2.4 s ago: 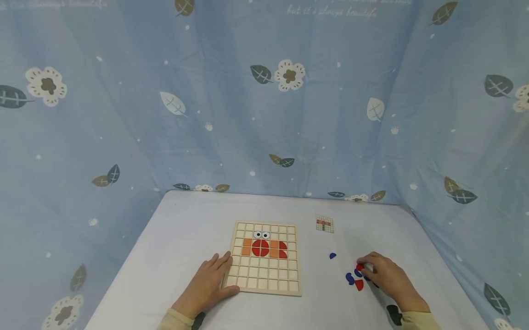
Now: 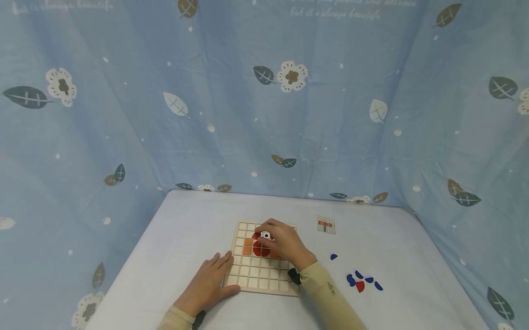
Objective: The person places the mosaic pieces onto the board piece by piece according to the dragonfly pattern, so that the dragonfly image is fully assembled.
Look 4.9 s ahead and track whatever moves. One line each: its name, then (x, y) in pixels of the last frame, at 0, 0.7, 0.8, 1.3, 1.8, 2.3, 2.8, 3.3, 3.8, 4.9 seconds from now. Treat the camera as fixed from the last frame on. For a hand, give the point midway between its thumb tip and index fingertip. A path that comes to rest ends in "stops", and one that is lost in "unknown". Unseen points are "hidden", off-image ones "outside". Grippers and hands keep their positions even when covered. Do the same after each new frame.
red quarter-circle mosaic piece: (256, 236) (243, 238) (242, 239) stops
right hand: (254, 239) (239, 242) (238, 243) (236, 245) (235, 244) (235, 242) (236, 236) (260, 240) (301, 253) (363, 295)

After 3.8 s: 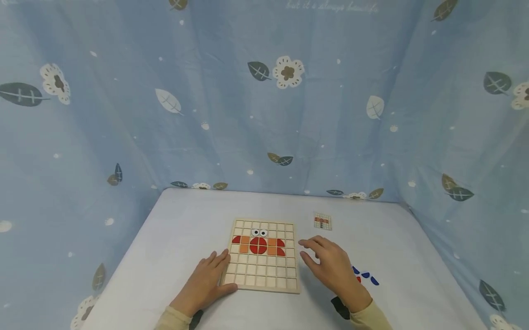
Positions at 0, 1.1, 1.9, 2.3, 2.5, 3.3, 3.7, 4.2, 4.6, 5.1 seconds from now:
red quarter-circle mosaic piece: (359, 280) (359, 280) (353, 283) (350, 283) (350, 284) (342, 275) (335, 267) (319, 260) (297, 254) (273, 249)
right hand: (299, 251) (359, 291) (355, 289) (348, 291) (349, 290) (344, 282) (336, 274) (320, 265) (297, 260) (271, 252)

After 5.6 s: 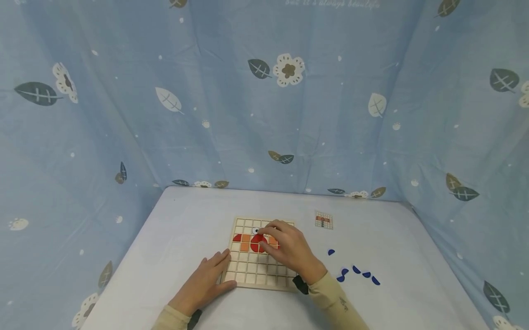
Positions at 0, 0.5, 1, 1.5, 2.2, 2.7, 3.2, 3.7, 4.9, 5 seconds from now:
red quarter-circle mosaic piece: (258, 238) (248, 231) (242, 230) (237, 241) (235, 246) stops
right hand: (257, 241) (247, 234) (241, 233) (235, 244) (233, 249) (232, 249) (232, 249) (233, 244) (314, 241) (320, 244)

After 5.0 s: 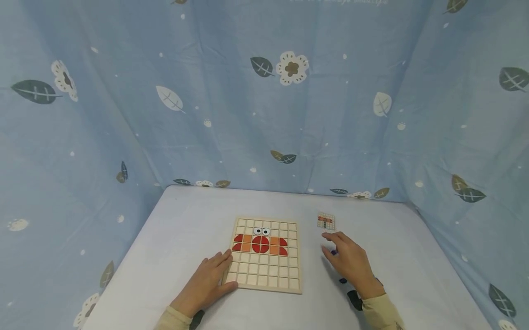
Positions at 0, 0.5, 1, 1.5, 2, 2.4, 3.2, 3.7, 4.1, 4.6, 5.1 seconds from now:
blue semicircle mosaic piece: (334, 252) (334, 253) (333, 252) (331, 251) (315, 246) (291, 249) (261, 252) (257, 256) stops
right hand: (322, 245) (332, 258) (331, 260) (329, 255) (314, 250) (289, 253) (258, 257) (253, 261) stops

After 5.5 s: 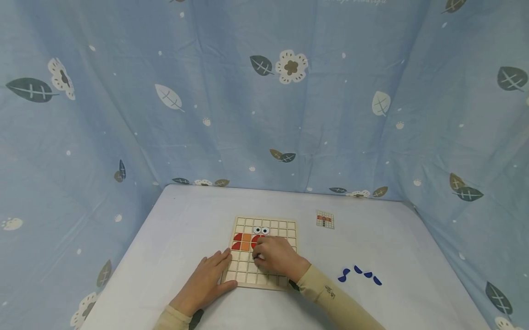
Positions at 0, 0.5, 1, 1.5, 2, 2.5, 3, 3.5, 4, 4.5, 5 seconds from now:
blue semicircle mosaic piece: (368, 275) (368, 275) (368, 275) (368, 275) (368, 274) (368, 273) (368, 272) (367, 271) (364, 264) (341, 255) (315, 254)
right hand: (252, 262) (252, 262) (258, 258) (295, 248) (347, 258) (368, 276) (367, 277) (366, 278) (363, 271) (339, 260) (312, 259)

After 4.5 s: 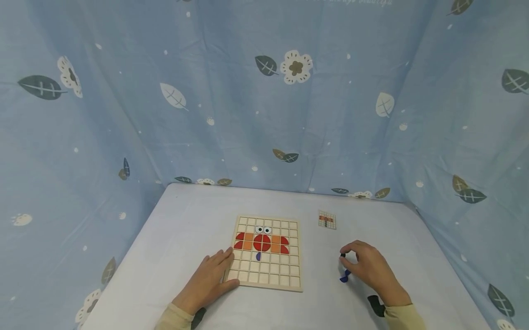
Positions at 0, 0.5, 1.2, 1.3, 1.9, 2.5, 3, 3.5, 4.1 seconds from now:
blue semicircle mosaic piece: (343, 255) (317, 254) (280, 251) (276, 252) (265, 255) stops
right hand: (341, 260) (314, 259) (277, 256) (272, 257) (261, 263) (261, 264) (259, 262) (260, 262) (289, 254)

